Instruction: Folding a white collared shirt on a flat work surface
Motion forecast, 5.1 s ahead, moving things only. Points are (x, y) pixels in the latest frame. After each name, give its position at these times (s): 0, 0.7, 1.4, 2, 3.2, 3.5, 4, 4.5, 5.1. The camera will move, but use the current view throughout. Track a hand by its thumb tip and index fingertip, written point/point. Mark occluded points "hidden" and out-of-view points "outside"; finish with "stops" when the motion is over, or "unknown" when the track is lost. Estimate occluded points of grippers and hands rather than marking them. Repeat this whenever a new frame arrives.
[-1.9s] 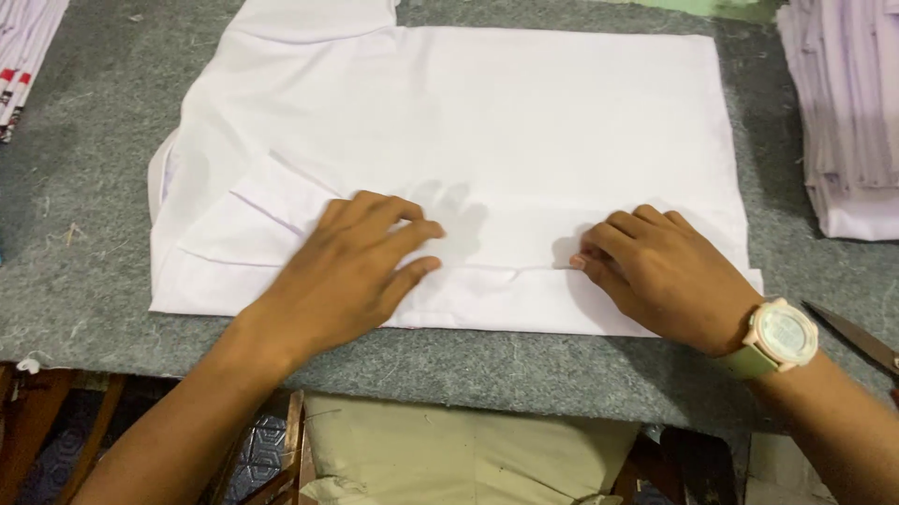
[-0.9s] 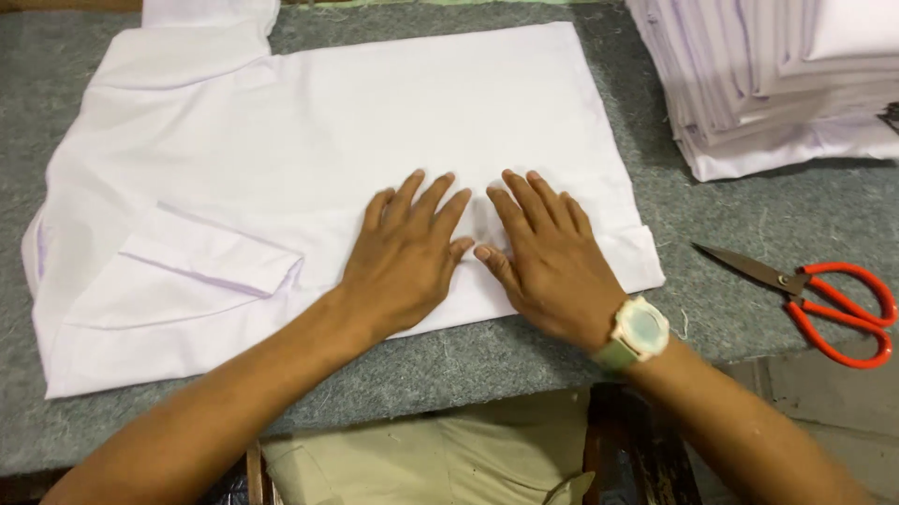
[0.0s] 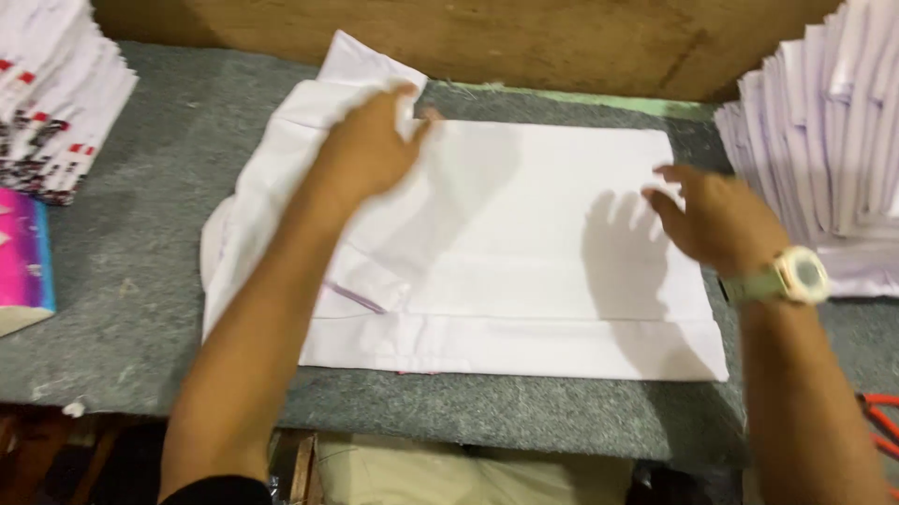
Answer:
white collared shirt: (464, 252) (452, 252) (460, 254) (470, 261) (476, 275) (483, 286) (478, 273) (471, 268) (474, 267)
left hand: (435, 124)/(419, 105) (300, 94)/(283, 96) (301, 97)/(287, 106) (279, 162)/(273, 162) (274, 241)/(297, 250) (220, 155)/(241, 158) (266, 162)/(248, 144) (270, 164)/(262, 122) (339, 257)/(342, 238)
right hand: (648, 197)/(653, 179) (604, 130)/(600, 116) (625, 138)/(617, 133) (649, 190)/(647, 182) (679, 216)/(659, 198) (695, 194)/(680, 175) (668, 191)/(694, 189) (671, 184)/(692, 158) (659, 226)/(653, 199)

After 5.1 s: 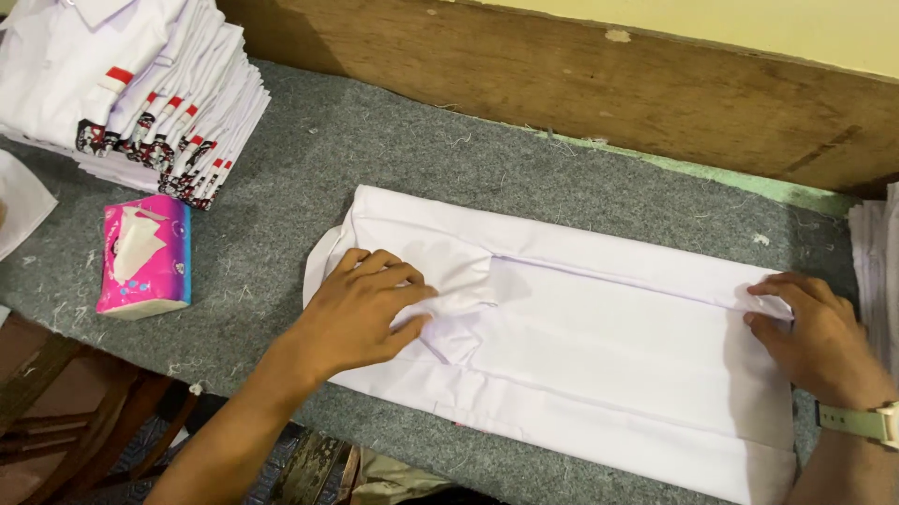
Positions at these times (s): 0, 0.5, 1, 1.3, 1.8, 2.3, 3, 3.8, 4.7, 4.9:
white collared shirt: (545, 330) (544, 332) (548, 323) (546, 322) (543, 319) (546, 323) (535, 317) (533, 309) stops
left hand: (426, 318)/(431, 296) (370, 190)/(360, 208) (369, 192)/(368, 185) (366, 192)/(365, 187) (367, 190)/(366, 184) (363, 188)/(364, 186) (364, 177)/(368, 173) (370, 191)/(369, 187) (369, 197)/(371, 169) (369, 197)/(371, 169)
right hand: (755, 323)/(755, 292) (662, 240)/(657, 218) (503, 220)/(501, 208) (548, 179)/(542, 182) (556, 205)/(552, 205) (523, 200)/(513, 185) (402, 190)/(399, 188) (404, 185)/(411, 185) (389, 204)/(386, 194) (395, 191)/(393, 186)

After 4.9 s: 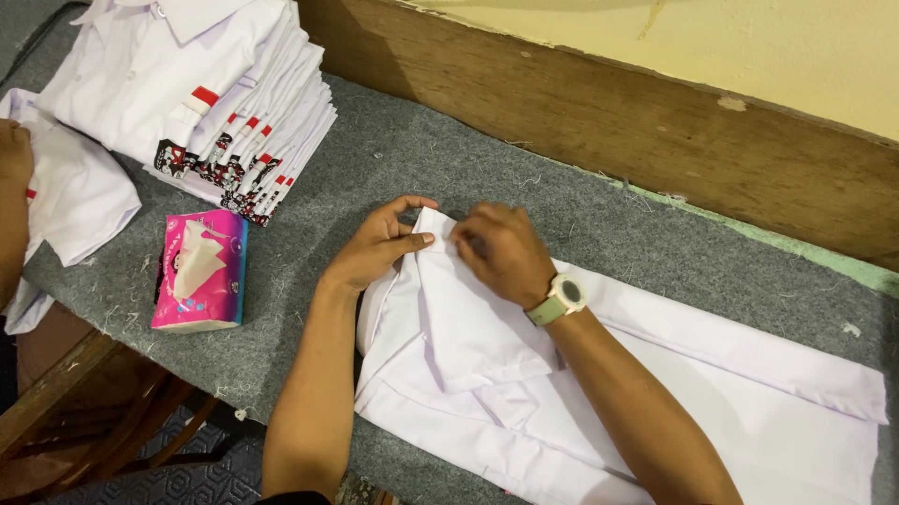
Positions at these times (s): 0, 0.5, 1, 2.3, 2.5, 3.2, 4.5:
white collared shirt: (597, 383) (597, 384) (595, 384) (607, 411) (604, 411) (588, 392) (618, 411)
left hand: (432, 241)/(434, 208) (431, 238)/(433, 207) (431, 238)/(433, 207) (484, 379)/(493, 369) (491, 385)/(492, 344) (439, 234)/(435, 215) (458, 389)/(482, 368)
right hand: (460, 239)/(458, 233) (474, 265)/(478, 256) (475, 258)/(483, 259) (783, 403)/(789, 391) (795, 408)/(804, 381) outside (692, 378)/(691, 346)

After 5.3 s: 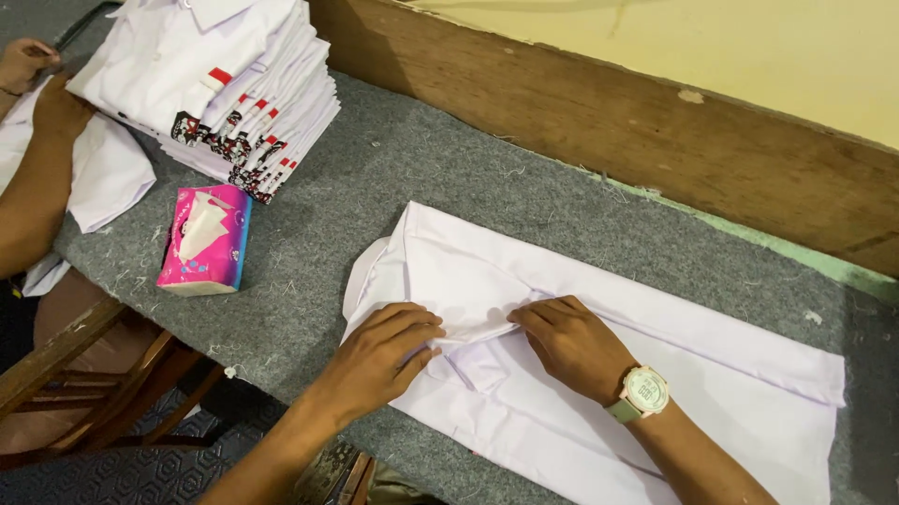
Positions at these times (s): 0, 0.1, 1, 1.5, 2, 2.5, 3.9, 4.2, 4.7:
left hand: (428, 351)/(443, 334) (430, 338)/(442, 326) (423, 296)/(416, 297) (421, 290)/(412, 298) (429, 295)/(417, 298) (425, 293)/(425, 295) (479, 288)/(477, 261) (475, 289)/(451, 267) (447, 333)/(448, 319)
right hand: (527, 330)/(516, 323) (529, 327)/(517, 320) (522, 300)/(517, 285) (519, 302)/(520, 285) (524, 301)/(520, 285) (521, 302)/(520, 287) (519, 303)/(519, 286) (507, 319)/(505, 294) (505, 327)/(511, 305)

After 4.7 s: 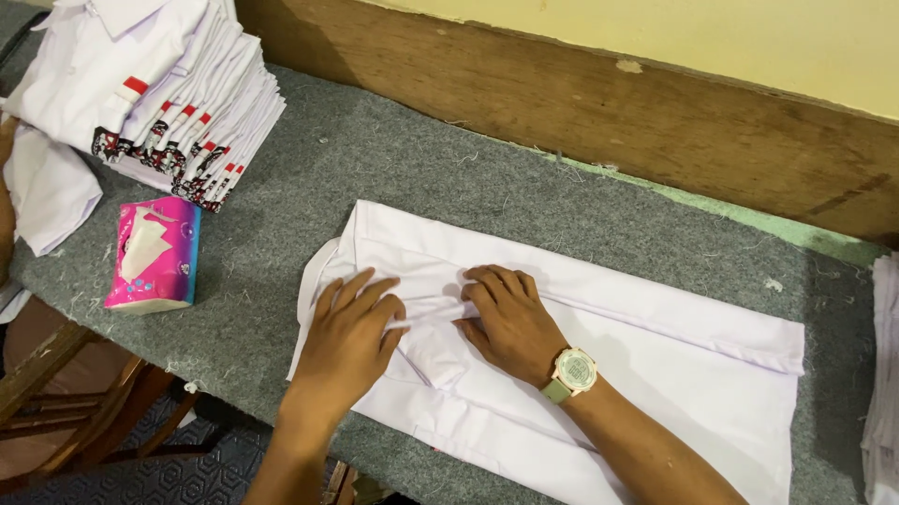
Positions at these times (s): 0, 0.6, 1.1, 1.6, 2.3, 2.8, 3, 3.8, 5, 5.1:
left hand: (399, 333)/(400, 317) (373, 351)/(399, 325) (367, 319)/(407, 294) (446, 309)/(421, 250) (446, 339)/(412, 267) (418, 349)/(384, 280) (339, 338)/(366, 306) (357, 323)/(369, 311) (371, 300)/(361, 313) (371, 302)/(360, 313)
right hand: (462, 320)/(466, 298) (467, 326)/(472, 319) (474, 332)/(463, 317) (463, 342)/(462, 324) (470, 321)/(471, 274) (479, 324)/(472, 280) (490, 316)/(467, 289) (485, 334)/(468, 313) (473, 299)/(487, 303) (473, 300)/(486, 301)

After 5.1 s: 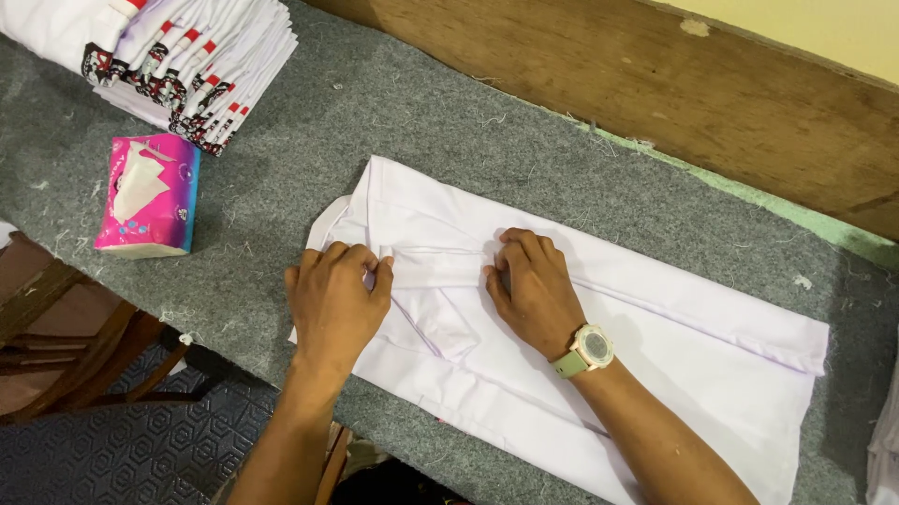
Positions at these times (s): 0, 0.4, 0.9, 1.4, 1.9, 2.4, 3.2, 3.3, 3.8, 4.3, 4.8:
white collared shirt: (545, 334) (545, 332) (550, 332) (550, 333) (547, 331) (544, 343) (525, 328) (522, 333) (509, 331) (516, 331) (540, 340)
left hand: (386, 264)/(372, 274) (425, 289)/(436, 263) (430, 291)/(421, 249) (409, 303)/(407, 251) (436, 339)/(403, 255) (491, 322)/(473, 256) (469, 290)/(442, 229) (469, 275)/(448, 210) (480, 202)/(441, 158) (484, 204)/(426, 150) (438, 159)/(404, 126)
right hand: (491, 271)/(504, 273) (489, 278)/(479, 266) (486, 285)/(479, 263) (462, 321)/(461, 269) (450, 350)/(458, 270) (618, 322)/(642, 255) (719, 339)/(767, 307) (724, 330)/(773, 299) (727, 315)/(780, 288) (723, 310)/(786, 291) (749, 320)/(800, 289)

